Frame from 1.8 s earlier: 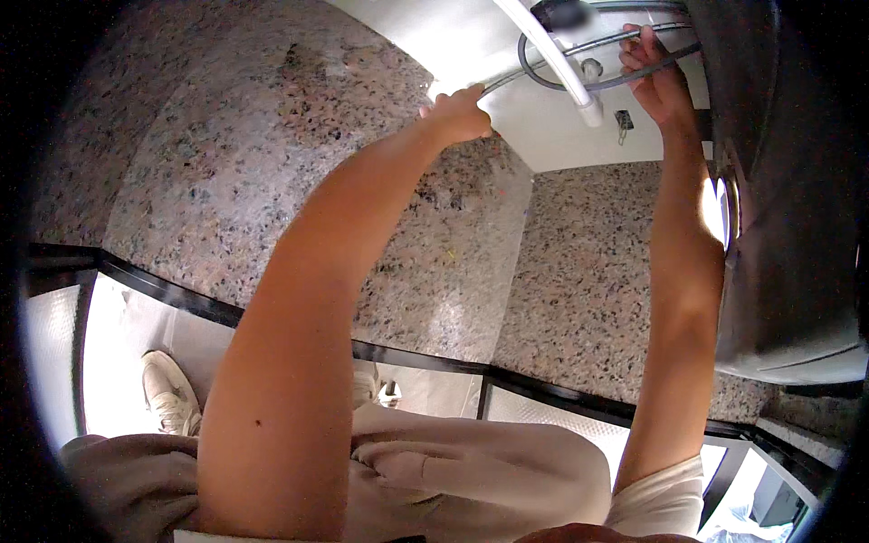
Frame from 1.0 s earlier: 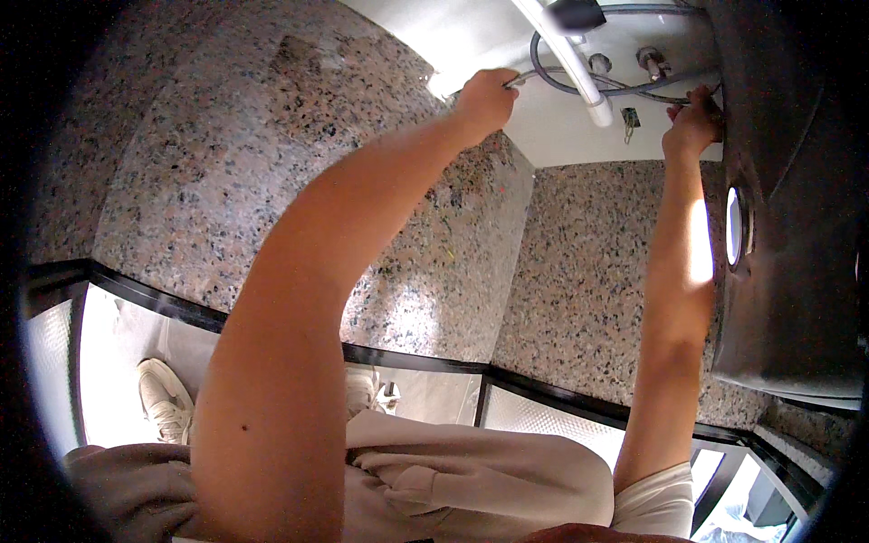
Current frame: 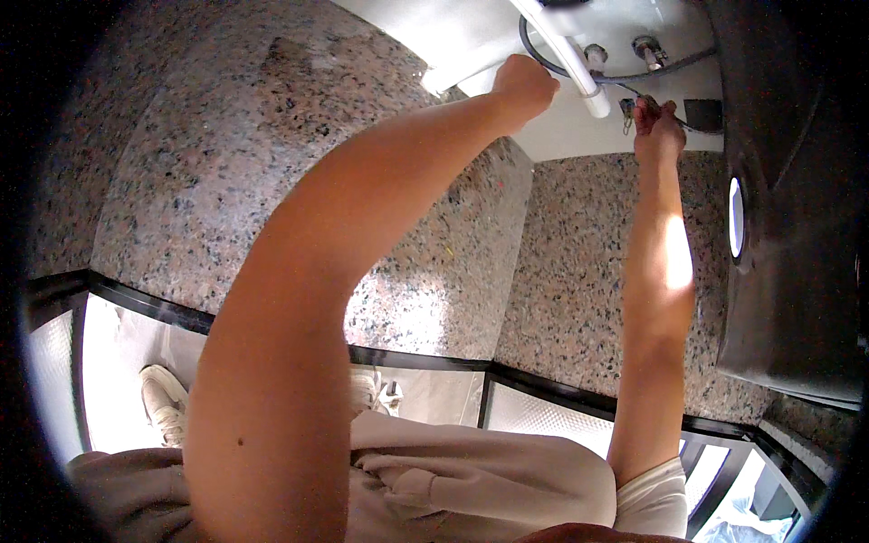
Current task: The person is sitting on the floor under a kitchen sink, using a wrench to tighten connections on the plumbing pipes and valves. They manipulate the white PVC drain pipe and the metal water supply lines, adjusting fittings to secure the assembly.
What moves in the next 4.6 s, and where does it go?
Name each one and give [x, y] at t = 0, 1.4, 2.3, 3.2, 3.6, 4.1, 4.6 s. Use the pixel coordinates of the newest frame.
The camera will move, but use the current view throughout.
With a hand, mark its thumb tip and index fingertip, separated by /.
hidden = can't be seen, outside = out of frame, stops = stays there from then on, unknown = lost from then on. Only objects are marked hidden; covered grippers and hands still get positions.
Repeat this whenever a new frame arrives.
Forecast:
braided metal supply hose: [631, 91] [666, 146] [677, 105] [662, 102] [643, 107] [648, 120] [681, 102]
left hand: [538, 101]/[536, 93] [632, 162]/[617, 156] [606, 170]/[606, 166] [613, 197]/[614, 186] [569, 191]/[572, 178] [593, 148]/[590, 148] [635, 144]/[634, 134]
right hand: [665, 104]/[657, 102] [696, 123]/[687, 115] [655, 135]/[656, 128] [662, 135]/[651, 133] [683, 57]/[676, 59] [704, 91]/[717, 90] [651, 115]/[636, 117]

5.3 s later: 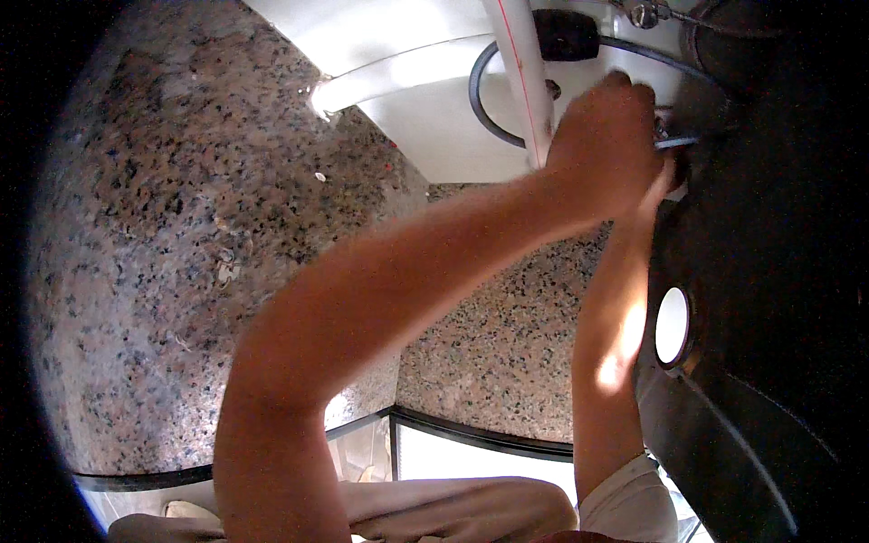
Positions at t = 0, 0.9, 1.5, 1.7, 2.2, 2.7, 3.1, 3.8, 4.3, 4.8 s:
left hand: [652, 134]/[638, 123] [644, 102]/[637, 99] [664, 121]/[660, 106] [663, 114]/[658, 98] [654, 128]/[652, 108] [657, 120]/[653, 97] [658, 118]/[653, 94] [673, 125]/[660, 100] [659, 119]/[651, 95] [652, 122]/[650, 102]
right hand: [665, 132]/[658, 129] [689, 108]/[672, 101] [685, 109]/[671, 97] [683, 104]/[670, 92] [681, 106]/[661, 93] [686, 106]/[662, 90] [684, 105]/[662, 89] [683, 106]/[665, 85] [685, 109]/[662, 92] [684, 109]/[663, 95]

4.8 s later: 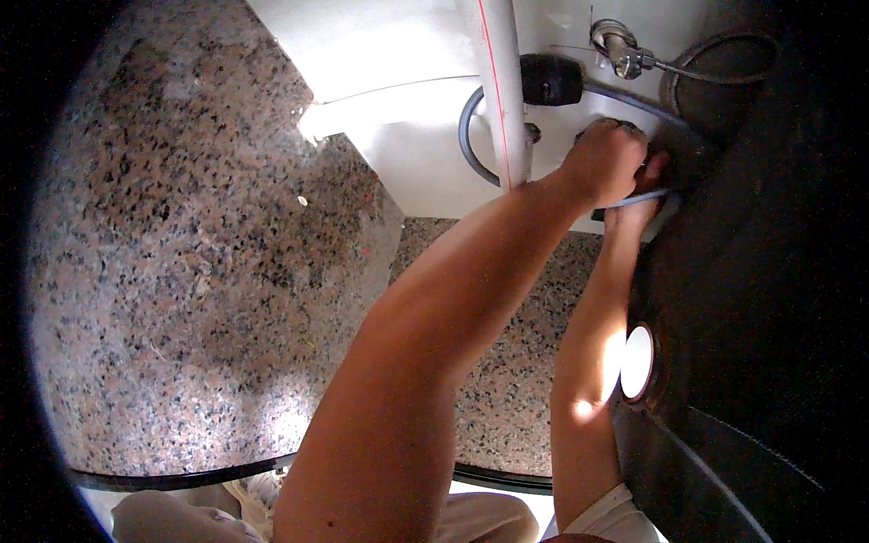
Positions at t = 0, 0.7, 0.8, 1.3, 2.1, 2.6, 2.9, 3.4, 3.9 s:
braided metal supply hose: [665, 214] [645, 167] [643, 166] [649, 168] [650, 166] [678, 201] [601, 208] [598, 211] [593, 207]
left hand: [630, 171]/[630, 151] [592, 212]/[580, 205] [592, 213]/[578, 205] [597, 212]/[580, 203] [584, 214]/[578, 200] [562, 226]/[563, 210] stops
right hand: [662, 158]/[644, 144] [626, 160]/[615, 159] [617, 158]/[614, 165] [625, 160]/[615, 151] [616, 152]/[601, 164] [664, 135]/[653, 122] [691, 112]/[686, 94] [692, 133]/[684, 119] [670, 118]/[657, 109]

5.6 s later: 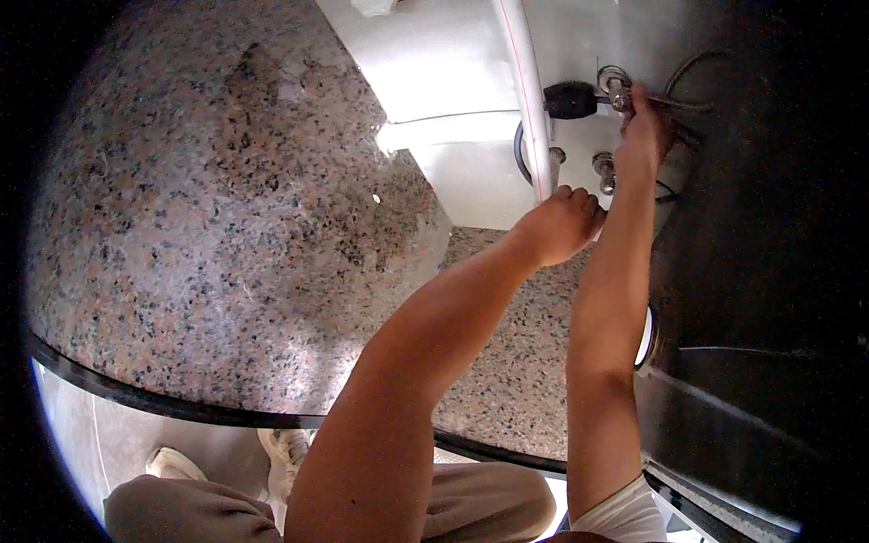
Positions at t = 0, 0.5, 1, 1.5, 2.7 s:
braided metal supply hose: [663, 198] [613, 212] stops

